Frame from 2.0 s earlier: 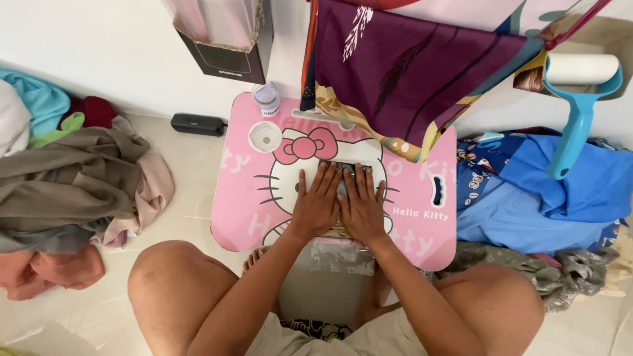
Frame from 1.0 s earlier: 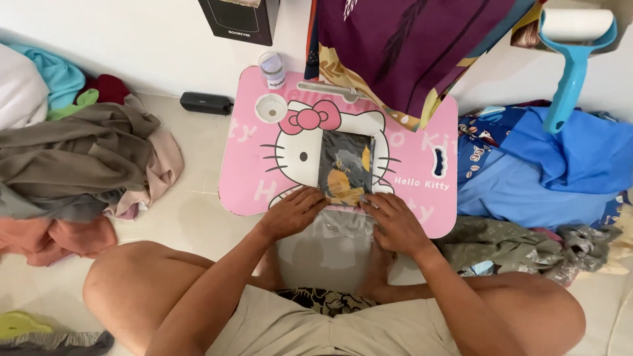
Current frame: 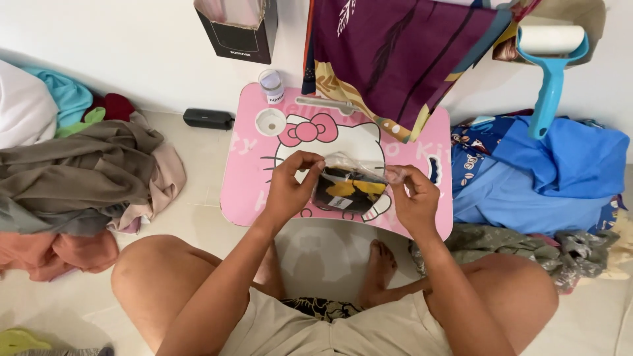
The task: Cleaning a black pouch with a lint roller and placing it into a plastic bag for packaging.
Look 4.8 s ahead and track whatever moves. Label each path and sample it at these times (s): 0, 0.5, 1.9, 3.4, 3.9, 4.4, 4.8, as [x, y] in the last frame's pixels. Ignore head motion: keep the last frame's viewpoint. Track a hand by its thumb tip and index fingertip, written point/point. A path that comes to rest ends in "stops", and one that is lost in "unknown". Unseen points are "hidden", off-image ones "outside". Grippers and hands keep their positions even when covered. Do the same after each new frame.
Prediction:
black and yellow pouch in clear plastic bag: [349, 190] [344, 185] [344, 168] [347, 163] [348, 162] [347, 192] [333, 194]
left hand: [324, 166]/[324, 162] [321, 161]/[319, 155] [320, 207]/[318, 208] [315, 191]/[326, 187] [327, 187]/[330, 178] [331, 176]/[329, 168] [320, 160]/[318, 165]
right hand: [390, 174]/[388, 173] [383, 170]/[386, 166] [372, 212]/[366, 211] [377, 198]/[370, 195] [371, 193]/[371, 184] [374, 180]/[377, 179] [364, 169]/[363, 165]

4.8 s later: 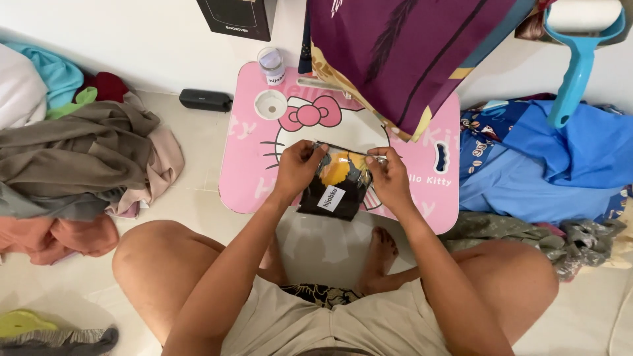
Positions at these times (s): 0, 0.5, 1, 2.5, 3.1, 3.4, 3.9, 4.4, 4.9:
black and yellow pouch in clear plastic bag: [336, 184] [337, 191] [331, 187] [331, 168] stops
left hand: [324, 149]/[322, 154] [324, 156]/[318, 153] [329, 149]/[321, 138] [328, 165]/[324, 141] stops
right hand: [369, 159]/[368, 154] [364, 161]/[370, 160] [351, 166]/[355, 158] [329, 165]/[336, 142] stops

